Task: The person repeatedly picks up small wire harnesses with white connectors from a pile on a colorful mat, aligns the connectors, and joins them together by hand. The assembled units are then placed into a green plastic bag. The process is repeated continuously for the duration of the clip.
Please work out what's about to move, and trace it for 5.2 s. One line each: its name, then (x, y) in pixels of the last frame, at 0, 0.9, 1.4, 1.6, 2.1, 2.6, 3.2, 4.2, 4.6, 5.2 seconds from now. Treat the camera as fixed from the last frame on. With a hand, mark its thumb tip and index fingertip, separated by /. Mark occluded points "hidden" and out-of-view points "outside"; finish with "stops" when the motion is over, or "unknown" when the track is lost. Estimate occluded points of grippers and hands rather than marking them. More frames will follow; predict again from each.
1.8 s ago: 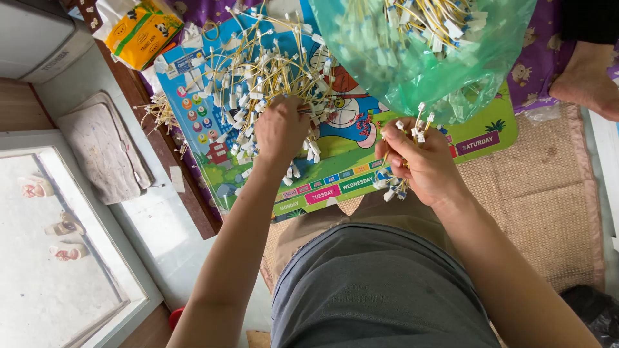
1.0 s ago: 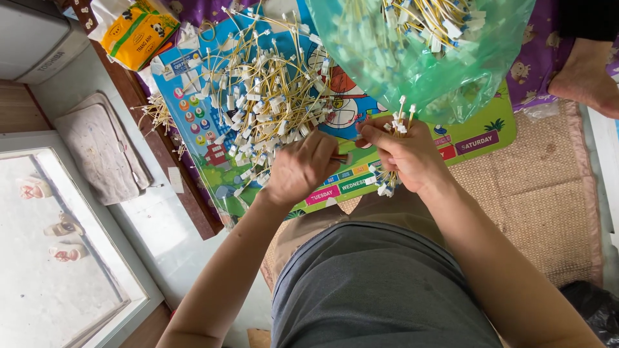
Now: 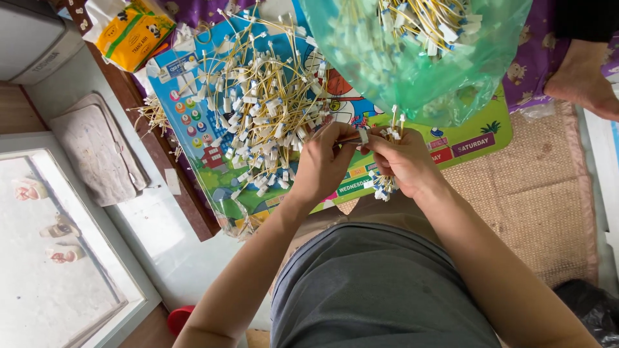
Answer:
bundle of yellow wires with white connectors: (389, 157) (394, 170) (400, 173) (396, 172) (399, 160) (403, 165) (422, 173) (401, 172) stops
multicolored wire plug with white connector: (358, 137) (351, 175) (350, 167) (353, 168) (307, 117) (329, 163) (379, 124) (378, 143) (362, 149) (357, 159)
yellow wire with white connectors: (371, 143) (360, 158) (359, 158) (359, 161) hidden hidden hidden hidden hidden hidden
yellow wire with white connectors: hidden hidden hidden hidden hidden (321, 189) (365, 166) hidden hidden (368, 151)
left hand: (351, 144)/(356, 137) (346, 162)/(356, 157) (348, 171)/(355, 154) (362, 169)/(366, 157) (303, 120)/(302, 114) (327, 169)/(333, 172) (377, 130)/(378, 121) (374, 145)/(378, 137) (362, 150)/(368, 138) (355, 155)/(362, 146)
right hand: (363, 140)/(362, 143) (363, 158)/(360, 160) (363, 162)/(357, 163) (359, 163)/(352, 162) (386, 132)/(386, 142) (372, 145)/(368, 146) (394, 157)/(389, 155) (385, 151)/(381, 150) (377, 152)/(367, 148) (369, 151)/(362, 156)

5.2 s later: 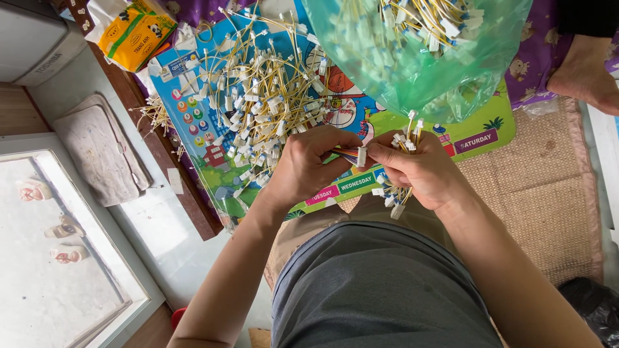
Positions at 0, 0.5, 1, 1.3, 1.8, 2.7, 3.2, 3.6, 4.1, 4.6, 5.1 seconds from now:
bundle of yellow wires with white connectors: (401, 166) (406, 165) (404, 166) (408, 162) (403, 151) (405, 164) (411, 162) (389, 167) (386, 174) (402, 172) (402, 174)
multicolored wire plug with white connector: (356, 156) (356, 159) (315, 121) (284, 106) (253, 146) (308, 156) (334, 150) (356, 146) (362, 147) (350, 151) (354, 167)
yellow wire with white connectors: (368, 147) (366, 151) (348, 159) hidden hidden hidden hidden hidden hidden hidden hidden
yellow wire with white connectors: hidden hidden hidden hidden hidden (295, 180) hidden hidden hidden hidden (368, 156)
left hand: (354, 151)/(361, 142) (357, 162)/(368, 148) (327, 132)/(323, 121) (286, 115)/(284, 112) (269, 152)/(266, 156) (314, 166)/(315, 169) (344, 115)/(346, 115) (352, 151)/(354, 147) (362, 148)/(365, 138) (349, 158)/(357, 146) (370, 177)/(373, 156)
right hand: (368, 148)/(362, 152) (373, 155)/(368, 155) (376, 154)/(381, 162) (396, 135)/(403, 141) (389, 117)/(376, 124) (376, 150)/(374, 147) (387, 148)/(383, 144) (362, 148)/(362, 152) (367, 146)/(365, 153) (367, 155)/(364, 154) (373, 162)/(368, 165)

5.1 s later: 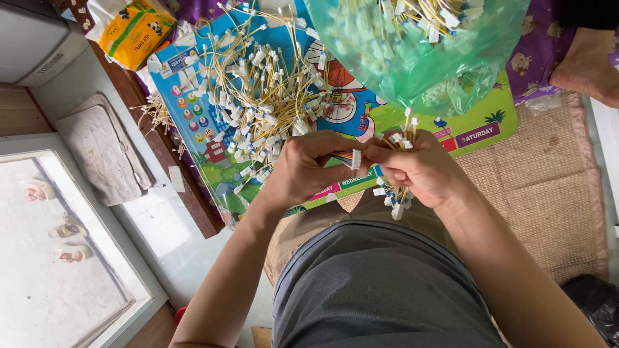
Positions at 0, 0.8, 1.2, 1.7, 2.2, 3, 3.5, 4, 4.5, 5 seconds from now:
bundle of yellow wires with white connectors: (399, 166) (400, 158) (402, 148) (386, 146) (380, 146) (402, 153) (399, 156) (389, 164) (395, 164) (400, 169)
multicolored wire plug with white connector: (351, 159) (272, 97) (304, 114) (299, 133) (315, 129) (361, 104) (369, 108) (358, 131) (353, 148) (352, 156)
yellow wire with white connectors: (366, 148) (343, 154) hidden hidden hidden hidden hidden hidden hidden hidden
yellow wire with white connectors: hidden hidden hidden (289, 168) (297, 167) (348, 140) (344, 150) (352, 145) (363, 140) (366, 147)
left hand: (367, 168)/(369, 147) (277, 102)/(272, 98) (305, 123)/(303, 116) (311, 142)/(309, 147) (315, 139)/(329, 118) (354, 111)/(350, 106) (364, 113)/(365, 109) (358, 131)/(362, 120) (350, 150)/(358, 139) (363, 179)/(365, 143)
right hand: (370, 155)/(366, 158) (373, 143)/(382, 149) (386, 120)/(398, 128) (358, 117)/(353, 111) (347, 129)/(347, 126) (379, 132)/(377, 126) (376, 124)/(373, 128) (371, 131)/(361, 130) (364, 140)/(358, 143) (369, 146)/(362, 148)

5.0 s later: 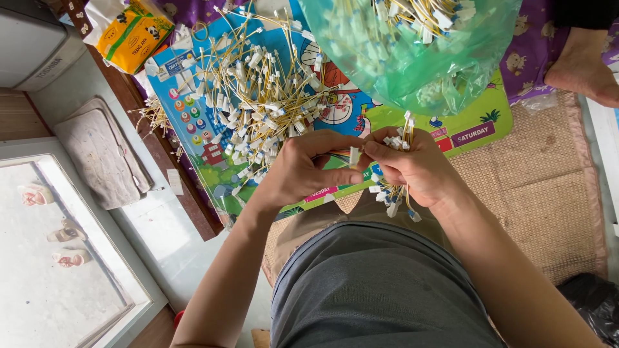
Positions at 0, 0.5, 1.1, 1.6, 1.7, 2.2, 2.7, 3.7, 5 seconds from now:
bundle of yellow wires with white connectors: (398, 168) (391, 161) (406, 144) (394, 147) (399, 147) (402, 151) (378, 157) (382, 162) (394, 156)
multicolored wire plug with white connector: (349, 155) (351, 154) (311, 106) (323, 144) (327, 137) (336, 135) (346, 133) (341, 153) (313, 98)
yellow wire with white connectors: (364, 146) (357, 147) (350, 142) hidden hidden hidden hidden hidden hidden
yellow wire with white connectors: hidden hidden hidden hidden (289, 173) (346, 137) (348, 138) (351, 142) hidden
left hand: (360, 178)/(363, 143) (354, 160)/(354, 150) (310, 113)/(310, 106) (326, 152)/(326, 158) (329, 143)/(330, 152) (345, 98)/(346, 100) (343, 134)/(349, 125) (341, 147)/(346, 137) (302, 100)/(306, 98)
right hand: (366, 145)/(360, 147) (357, 148)/(349, 148) (383, 130)/(390, 129) (367, 126)/(361, 122) (370, 127)/(368, 128) (372, 126)/(372, 129) (356, 134)/(355, 136) (359, 142)/(353, 143) (378, 114)/(379, 123)

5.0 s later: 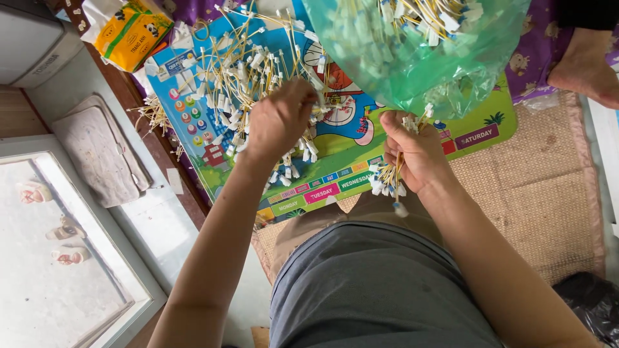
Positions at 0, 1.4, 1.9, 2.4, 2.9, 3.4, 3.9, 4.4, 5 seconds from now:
bundle of yellow wires with white connectors: (399, 158) (377, 164) (384, 161) (385, 160) (388, 159) (391, 155) (393, 156) (384, 158) (403, 165)
multicolored wire plug with white connector: (317, 98) (342, 132) (343, 139) (338, 144) (341, 143) (348, 143) (308, 102) (334, 141) hidden
yellow wire with white connectors: hidden hidden hidden (350, 141) (353, 136) (354, 138) (349, 155) hidden hidden
yellow wire with white connectors: hidden hidden hidden hidden hidden hidden hidden (315, 148) (359, 171)
left hand: (306, 100)/(311, 98) (345, 133)/(350, 123) (345, 142)/(349, 127) (333, 147)/(343, 132) (349, 163)/(352, 133) (346, 145)/(349, 134) (308, 106)/(304, 103) (330, 142)/(329, 136) (341, 94)/(344, 97)
right hand: (384, 115)/(384, 124) (356, 131)/(346, 132) (360, 138)/(349, 132) (353, 140)/(349, 144) (358, 136)/(352, 141) (357, 138)/(351, 144) (371, 136)/(376, 136) (359, 127)/(353, 128) (375, 137)/(372, 140)

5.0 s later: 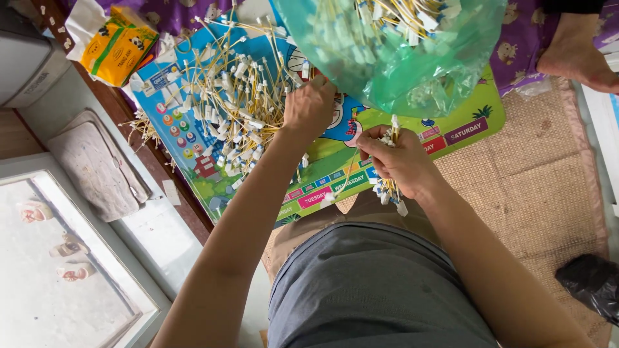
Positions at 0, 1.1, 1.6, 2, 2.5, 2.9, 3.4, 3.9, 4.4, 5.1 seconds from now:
bundle of yellow wires with white connectors: (390, 168) (374, 166) (376, 167) (375, 171) (383, 172) (388, 171) (372, 169) (381, 166) (361, 169) (368, 168)
multicolored wire plug with white connector: hidden (328, 156) (333, 168) (327, 163) (290, 125) (294, 134) (319, 152) (328, 141) (337, 129) (341, 145)
yellow wire with white connectors: (346, 177) hidden (341, 153) (335, 155) (326, 161) hidden hidden hidden hidden hidden
yellow wire with white connectors: hidden hidden hidden hidden hidden hidden (306, 154) (331, 158) hidden hidden
left hand: (325, 98)/(328, 101) (326, 159)/(335, 147) (328, 154)/(335, 148) (329, 164)/(337, 149) (300, 137)/(289, 122) (290, 133)/(292, 131) (320, 154)/(324, 149) (326, 111)/(329, 118) (336, 135)/(342, 134) (340, 146)/(346, 135)
right hand: (359, 141)/(357, 145) (343, 147)/(342, 134) (347, 149)/(343, 153) (338, 156)/(331, 160) (357, 150)/(353, 155) (369, 138)/(364, 150) (342, 151)/(344, 151) (356, 146)/(356, 142) (347, 140)/(344, 138) (352, 145)/(347, 142)

